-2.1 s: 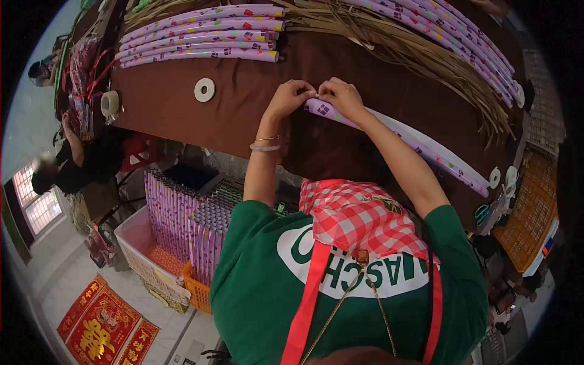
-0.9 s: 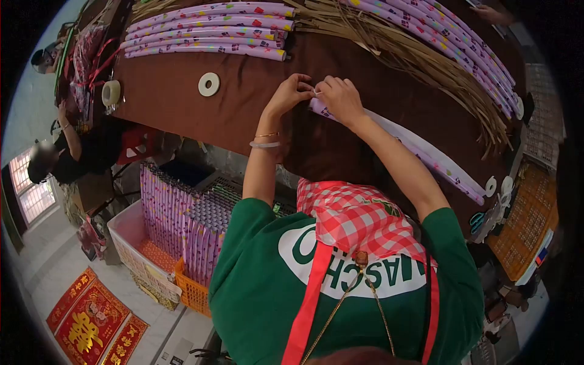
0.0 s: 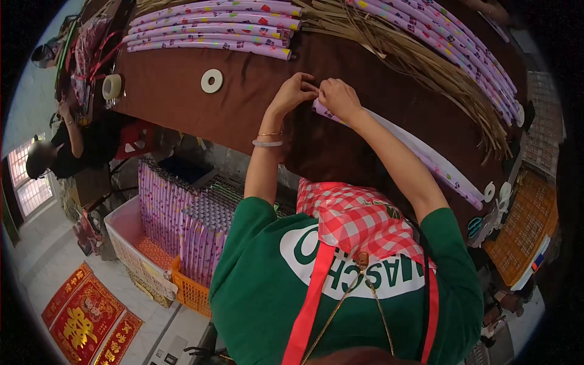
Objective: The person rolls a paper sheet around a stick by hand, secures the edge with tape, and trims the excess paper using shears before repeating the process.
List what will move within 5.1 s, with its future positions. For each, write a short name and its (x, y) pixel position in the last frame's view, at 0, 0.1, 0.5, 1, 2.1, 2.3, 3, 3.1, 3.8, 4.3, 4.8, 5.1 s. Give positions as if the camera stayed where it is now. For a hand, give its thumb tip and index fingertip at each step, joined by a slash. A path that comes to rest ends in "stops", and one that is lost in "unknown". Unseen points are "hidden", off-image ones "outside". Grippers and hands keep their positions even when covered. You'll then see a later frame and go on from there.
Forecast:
stick rolled in purple patterned paper: (409, 147) (409, 147) (409, 146) (407, 148) (408, 149) (406, 148) (400, 144) (400, 145) (397, 148) (394, 147) (397, 148) (393, 145)
white tape backing strip: hidden hidden (329, 93) (396, 130) (498, 312) (494, 300) (517, 214) (515, 209) (518, 198) stops
right hand: (323, 90)/(325, 90) (321, 90)/(325, 90) (333, 91)/(338, 92) (460, 166)/(456, 163) (490, 356)/(489, 355) (495, 347)/(492, 349) (521, 228)/(526, 226) (517, 221)/(521, 219) (470, 185)/(471, 185) (475, 186)/(475, 186) (506, 241)/(509, 242) (482, 186)/(483, 180)

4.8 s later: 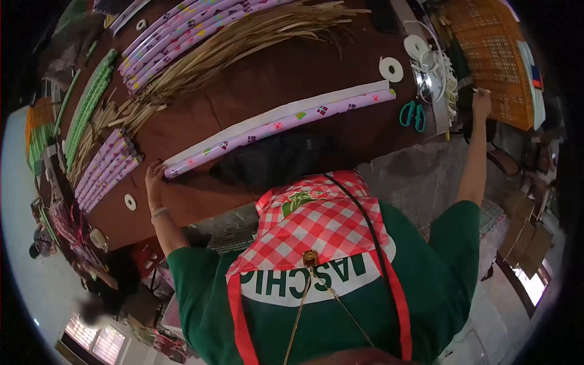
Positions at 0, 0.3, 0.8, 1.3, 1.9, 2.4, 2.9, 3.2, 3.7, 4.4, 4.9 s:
right hand: (475, 90)/(481, 87) (345, 81)/(342, 74) (281, 109)/(269, 99) (280, 107)/(259, 107) (286, 104)/(261, 111) (285, 106)/(257, 110) (290, 105)/(259, 110) (287, 108)/(259, 110) (286, 112)/(261, 96) (280, 91)/(269, 82) (299, 45)/(294, 50)

